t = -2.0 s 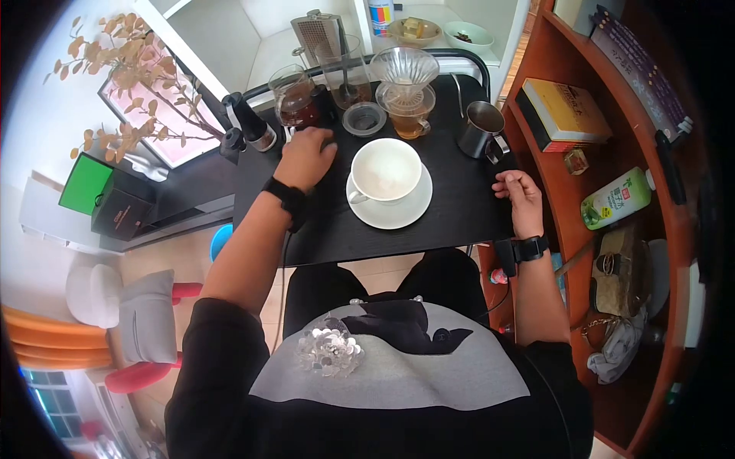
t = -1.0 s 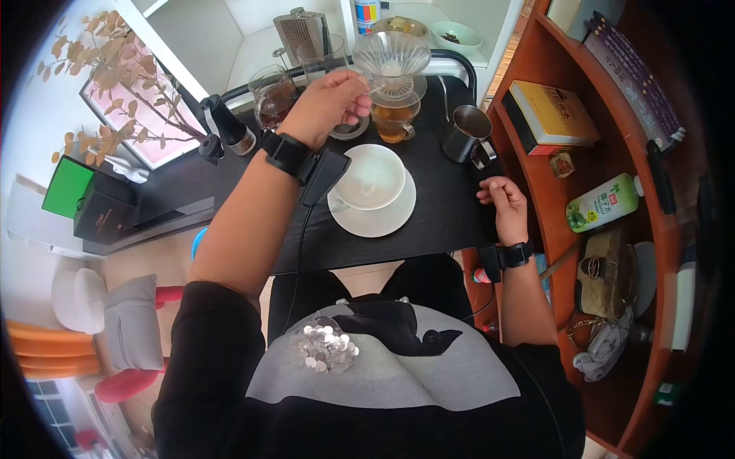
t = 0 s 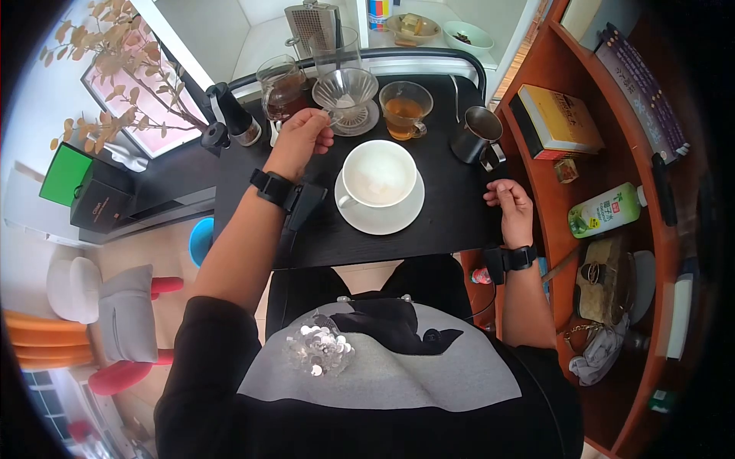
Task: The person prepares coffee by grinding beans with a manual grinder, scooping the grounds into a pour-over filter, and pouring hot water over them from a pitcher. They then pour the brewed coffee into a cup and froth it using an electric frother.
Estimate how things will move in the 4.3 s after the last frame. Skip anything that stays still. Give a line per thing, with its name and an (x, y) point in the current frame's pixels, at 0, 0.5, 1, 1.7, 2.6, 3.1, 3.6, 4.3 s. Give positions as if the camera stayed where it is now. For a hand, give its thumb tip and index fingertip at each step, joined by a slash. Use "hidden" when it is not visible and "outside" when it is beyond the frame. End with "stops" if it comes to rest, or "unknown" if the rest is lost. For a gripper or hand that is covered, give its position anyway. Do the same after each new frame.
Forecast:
clear pour-over dripper: (347, 99) (351, 99) (348, 104) stops
left hand: (324, 113)/(328, 121) (332, 116)/(336, 123) (329, 120)/(333, 128) (327, 129)/(327, 128) (321, 126)/(328, 139) (321, 129)/(327, 141) (323, 122)/(327, 133) (235, 216)/(240, 218)

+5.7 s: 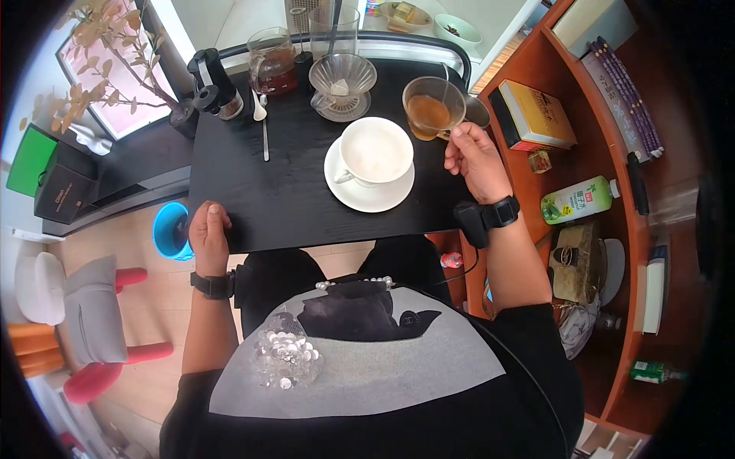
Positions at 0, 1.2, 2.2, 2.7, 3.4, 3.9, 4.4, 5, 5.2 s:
glass cup with handle: (433, 109) (411, 121) (406, 125) (400, 126) (415, 95) (395, 74) stops
left hand: (212, 204)/(222, 221) (202, 208)/(217, 230) (203, 209)/(219, 228) (202, 210)/(217, 228) (204, 210)/(218, 228) (205, 209)/(220, 229) (236, 202)/(242, 204) (389, 251)/(401, 229) (390, 244)/(396, 190)
right hand: (457, 128)/(452, 138) (438, 149)/(446, 148) (427, 158)/(435, 151) (423, 159)/(432, 154) (434, 108)/(429, 117) (409, 89)/(402, 95) (458, 147)/(440, 137) (379, 209)/(365, 237) (370, 246)/(353, 215)

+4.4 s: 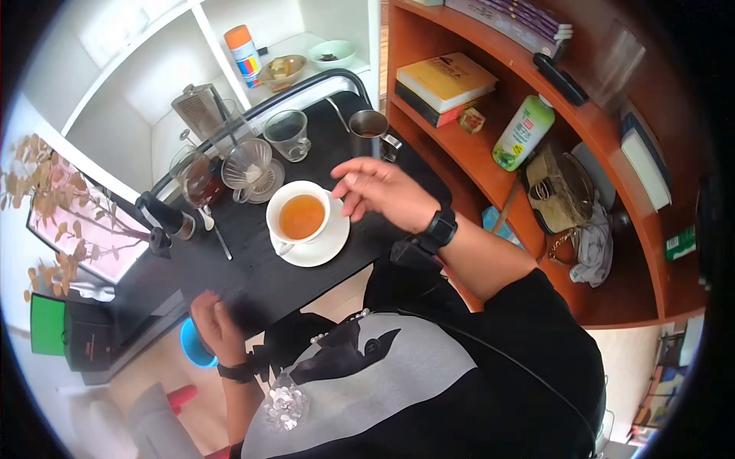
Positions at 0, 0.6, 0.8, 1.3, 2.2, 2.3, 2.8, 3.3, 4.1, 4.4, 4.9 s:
white ceramic cup: (299, 213) (299, 213) (299, 213) (299, 213) (299, 213) (299, 213) (298, 213) (297, 213) (295, 207) (298, 195) (313, 163)
steel gooseneck pitcher: (369, 133) (369, 133) (369, 133) (369, 133) (369, 133) (369, 133) (364, 139) (363, 133) (365, 167) (361, 174) (362, 175)
left hand: (216, 305)/(222, 304) (331, 295)/(322, 276) (319, 292)/(295, 252) (325, 302)/(323, 250) (290, 305)/(303, 284) (256, 296)/(273, 264) (277, 257)/(278, 244) (284, 248)/(288, 252) (270, 241)/(280, 248) (269, 227)/(279, 235) (280, 185)/(287, 194)
right hand: (348, 176)/(333, 174) (285, 274)/(293, 298) (283, 307)/(260, 291) (312, 344)/(285, 328) (317, 257)/(305, 248) (324, 241)/(317, 235) (395, 152)/(396, 141) (385, 143)/(390, 140) (385, 190)/(386, 193) (389, 194)/(386, 197) (406, 172)/(399, 184)

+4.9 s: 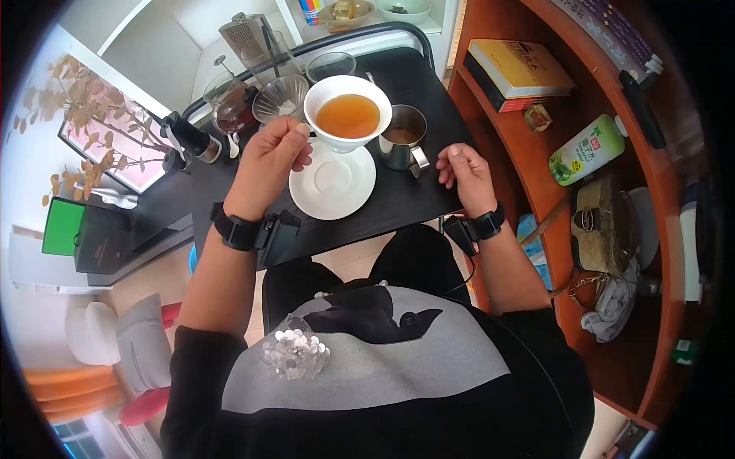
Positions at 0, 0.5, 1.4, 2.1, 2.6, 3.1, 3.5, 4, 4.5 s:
white ceramic cup: (347, 111) (360, 107) (373, 99) (384, 98) (391, 97) (364, 107) (317, 161) stops
steel gooseneck pitcher: (402, 137) (402, 137) (402, 137) (402, 137) (402, 137) (402, 137) (402, 137) (400, 134) (402, 94)
left hand: (302, 127)/(310, 138) (321, 111)/(320, 124) (342, 98)/(329, 105) (365, 110)/(352, 102) (376, 127)/(369, 118) (327, 128)/(322, 135) (286, 184)/(293, 194) (288, 189)/(298, 196) (285, 188)/(292, 191)
right hand: (451, 148)/(440, 158) (448, 151)/(437, 161) (447, 153)/(437, 163) (445, 154)/(438, 165) (445, 154)/(437, 164) (445, 154)/(437, 165) (434, 160)/(431, 163) (416, 163)/(414, 172) (424, 107)/(420, 117)

